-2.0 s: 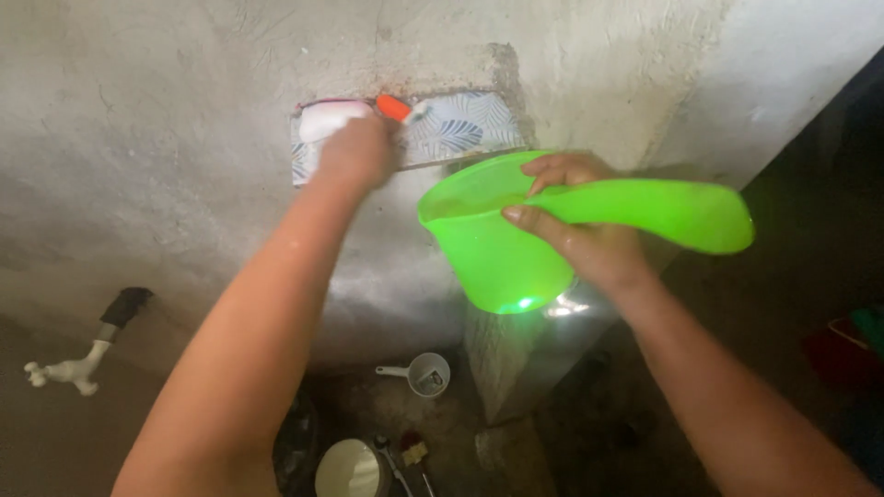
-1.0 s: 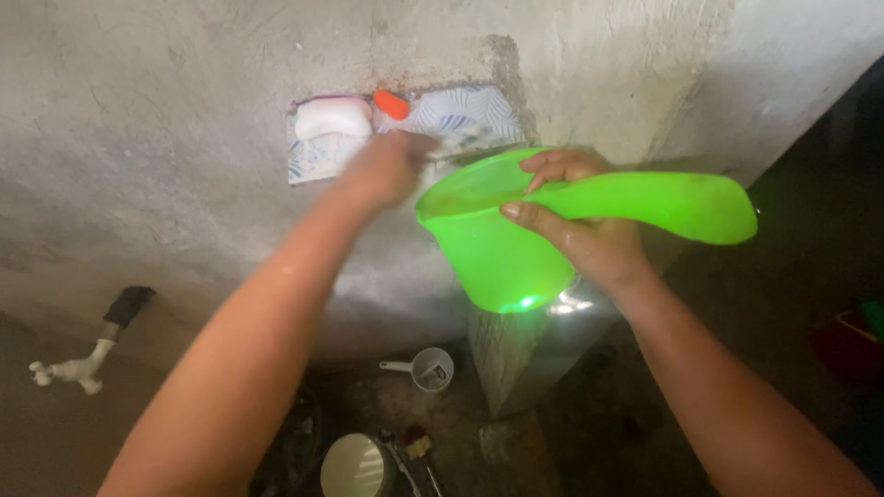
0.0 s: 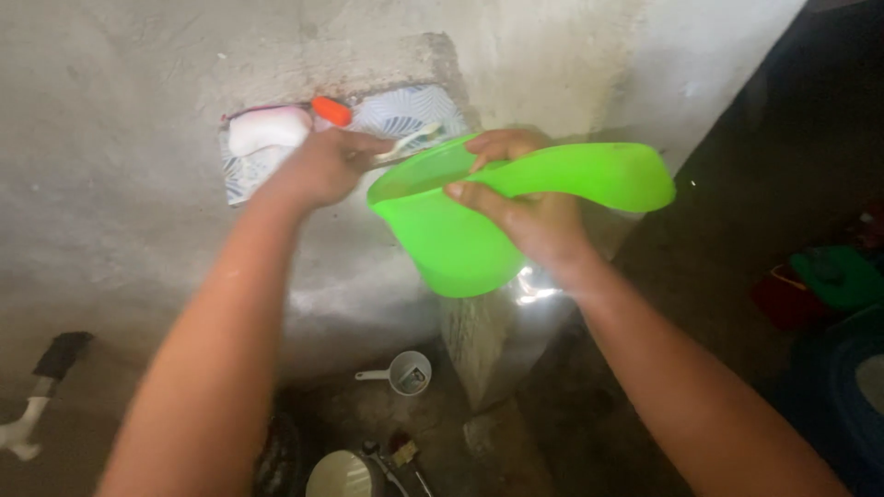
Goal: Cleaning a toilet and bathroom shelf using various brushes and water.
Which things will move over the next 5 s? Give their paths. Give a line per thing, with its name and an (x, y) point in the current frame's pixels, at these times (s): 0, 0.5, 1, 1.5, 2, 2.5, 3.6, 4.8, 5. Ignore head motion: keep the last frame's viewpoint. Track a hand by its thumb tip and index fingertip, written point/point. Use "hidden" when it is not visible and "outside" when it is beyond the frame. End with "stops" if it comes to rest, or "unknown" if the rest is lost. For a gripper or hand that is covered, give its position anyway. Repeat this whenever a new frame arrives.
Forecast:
green plastic water dipper: (453, 221) (452, 223) (446, 230) (444, 237) (420, 212) (171, 234) (143, 208) (210, 149) (217, 149)
white and red toothbrush: (394, 149) (363, 157) (329, 173) hidden hidden hidden (345, 132) (356, 143) (364, 145)
left hand: (363, 162)/(381, 146) (341, 169)/(355, 154) (316, 183)/(340, 163) (385, 151)/(400, 137) (361, 107)/(363, 110) (143, 224)/(169, 198) (121, 175)/(147, 139) (208, 99)/(232, 56) (216, 93)/(240, 51)
right hand: (453, 190)/(476, 172) (454, 196)/(473, 181) (454, 195)/(471, 183) (450, 198)/(466, 182) (428, 153)/(442, 142) (291, 202)/(260, 157) (319, 160)/(330, 146) (385, 153)/(368, 126) (392, 141)/(372, 105)

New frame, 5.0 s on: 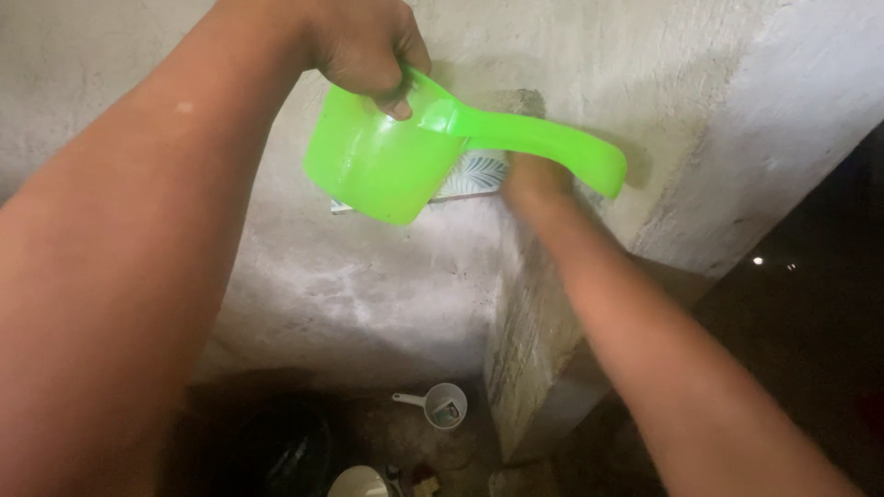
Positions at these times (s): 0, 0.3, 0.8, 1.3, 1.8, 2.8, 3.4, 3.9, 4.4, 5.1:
green plastic water dipper: (383, 155) (383, 144) (393, 151) (390, 156) (368, 162) (325, 174) (379, 160) hidden hidden (377, 166)
white and red toothbrush: (478, 173) (487, 176) (503, 183) (518, 189) (532, 190) (421, 196) (489, 184) (479, 176) (512, 156) hidden
right hand: (505, 171)/(491, 140) (511, 176)/(509, 165) (494, 216)/(495, 211) (519, 232)/(521, 214) (522, 230)/(523, 223) (444, 230)/(444, 220) (492, 221)/(480, 201) (501, 202)/(500, 183) (509, 188)/(505, 184) (502, 174)/(488, 144)

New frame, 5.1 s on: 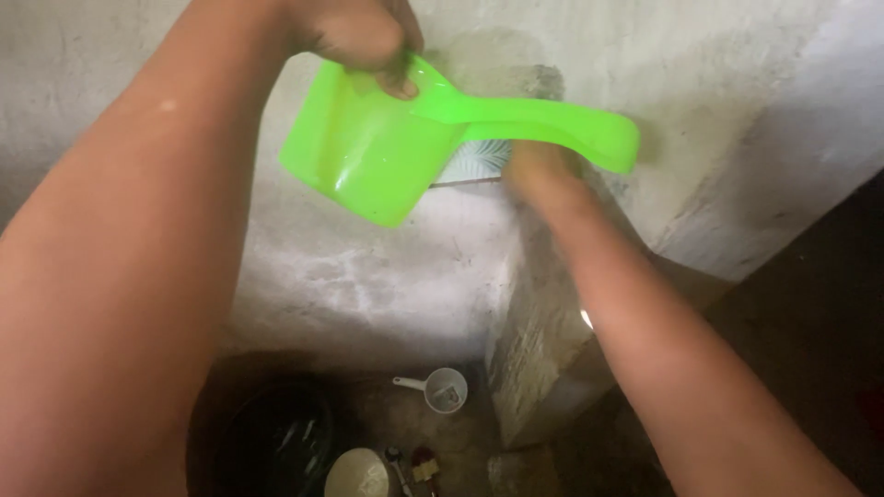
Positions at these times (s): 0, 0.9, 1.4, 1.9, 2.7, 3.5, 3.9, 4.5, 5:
green plastic water dipper: (373, 144) (377, 135) (378, 132) (363, 157) (363, 178) (389, 200) (389, 166) (346, 223) (305, 206)
white and red toothbrush: hidden hidden hidden (510, 116) (461, 150) (496, 155) (511, 158) (462, 183) (465, 140)
left hand: (402, 86)/(411, 56) (433, 91)/(429, 66) (437, 76)/(427, 40) (392, 99)/(386, 100) (359, 242)/(367, 165) (431, 193)/(435, 163) (430, 141)/(421, 102) (394, 195)/(385, 156) (323, 180)/(309, 155)
right hand: (510, 155)/(496, 121) (486, 170)/(475, 135) (499, 171)/(489, 152) (499, 158)/(492, 150) (431, 177)/(434, 169) (498, 201)/(488, 172) (506, 200)/(506, 160) (462, 241)/(464, 195) (466, 182)/(474, 161)

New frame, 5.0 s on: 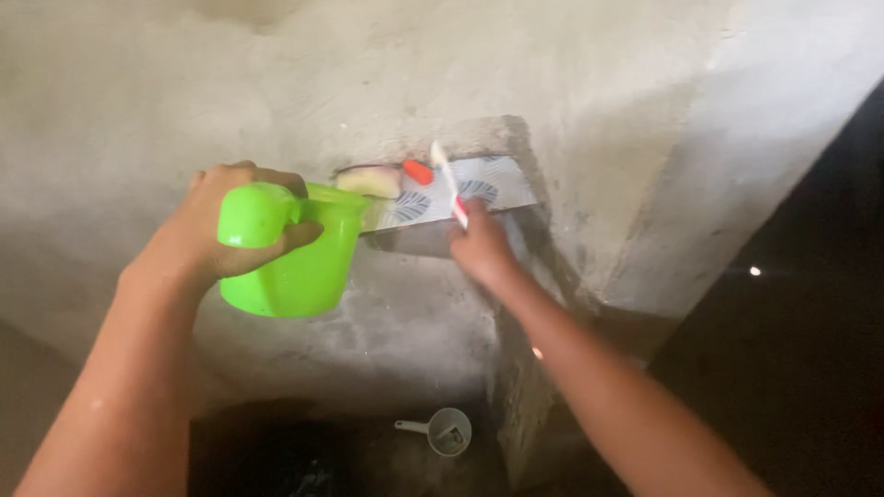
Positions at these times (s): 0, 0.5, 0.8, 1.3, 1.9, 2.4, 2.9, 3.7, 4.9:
green plastic water dipper: (297, 255) (297, 264) (298, 269) (311, 265) (332, 247) (322, 254) (281, 277) (297, 256) (282, 262)
white and red toothbrush: (453, 191) (398, 133) (383, 140) (369, 120) (445, 114) (420, 141) (322, 193) (368, 184) (408, 198)
white soap bar: (369, 182) (369, 182) (369, 182) (369, 182) (369, 182) (369, 182) (324, 175) (380, 161) (471, 174)
pink shampoo sachet: (370, 167) (370, 167) (363, 152) (368, 138) (448, 138) (436, 160) (432, 169) stops
left hand: (313, 232)/(302, 210) (308, 242)/(294, 222) (313, 247)/(300, 225) (325, 252)/(316, 228) (342, 230)/(325, 214) (328, 236)/(319, 227) (292, 260)/(275, 244) (309, 240)/(283, 229) (319, 233)/(305, 216)
right hand: (455, 228)/(462, 209) (408, 165)/(411, 146) (400, 159)/(401, 154) (405, 140)/(397, 135) (473, 138)/(474, 129) (432, 164)/(450, 158) (343, 203)/(348, 171) (396, 193)/(403, 174) (424, 209)/(416, 187)

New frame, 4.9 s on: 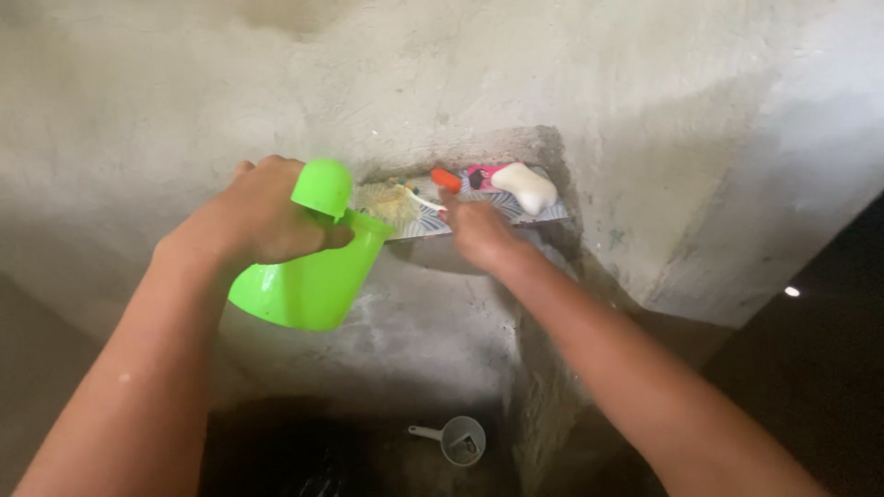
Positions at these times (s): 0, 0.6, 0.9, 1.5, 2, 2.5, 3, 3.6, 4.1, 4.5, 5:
green plastic water dipper: (307, 265) (313, 262) (312, 242) (307, 228) (299, 235) (285, 243) (278, 247) (267, 227) (287, 230) (281, 207) (280, 221)
white and red toothbrush: (434, 206) (432, 212) (420, 213) (395, 216) (401, 192) (374, 234) (404, 220) (418, 192) (373, 241) (370, 234) (423, 199)
left hand: (346, 238)/(333, 219) (343, 242)/(338, 224) (344, 229)/(339, 203) (332, 205)/(325, 185) (324, 210)/(309, 192) (313, 233)/(323, 196) (315, 244)/(328, 218) (286, 226)/(321, 183) (326, 222)/(344, 195) (325, 207)/(340, 174) (312, 206)/(314, 173)
right hand: (450, 218)/(443, 194) (453, 229)/(432, 208) (429, 233)/(418, 205) (416, 232)/(387, 209) (401, 218)/(372, 203) (393, 239)/(376, 234) (417, 228)/(392, 211) (417, 220)/(395, 188) (395, 251)/(369, 218) (395, 246)/(369, 219) (443, 215)/(409, 199)

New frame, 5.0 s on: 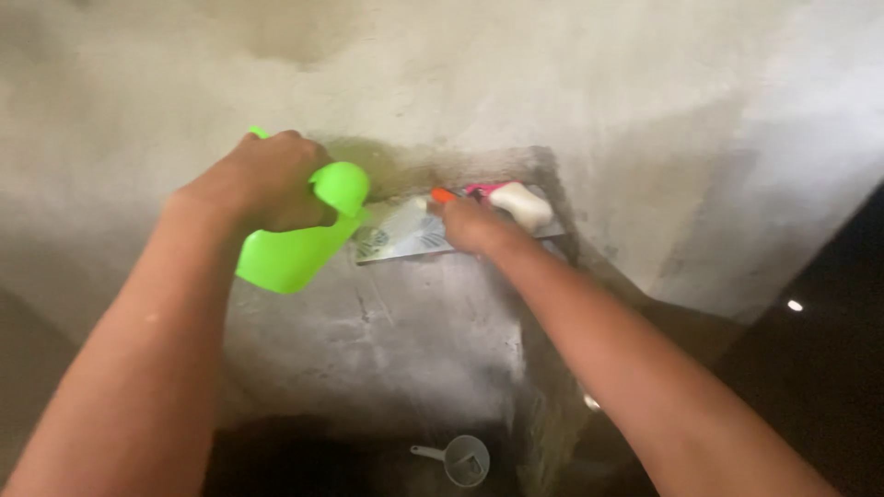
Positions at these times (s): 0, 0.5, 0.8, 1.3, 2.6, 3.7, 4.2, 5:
green plastic water dipper: (294, 235) (296, 235) (300, 234) (297, 237) (310, 236) (313, 232) (294, 242) (311, 243)
white and red toothbrush: (434, 210) (377, 243) (389, 225) (399, 234) (388, 246) hidden (380, 217) (410, 253)
left hand: (326, 221)/(328, 187) (320, 219)/(322, 194) (323, 219)/(329, 192) (319, 222)/(325, 197) (335, 226)/(342, 194) (353, 221)/(359, 197) (336, 232)/(339, 203) (357, 248)/(368, 223)
right hand: (454, 227)/(420, 210) (402, 250)/(367, 236) (408, 240)/(374, 228) (432, 245)/(388, 222) (414, 251)/(377, 227) (453, 223)/(435, 206) (394, 218)/(392, 215) (429, 261)/(408, 242)

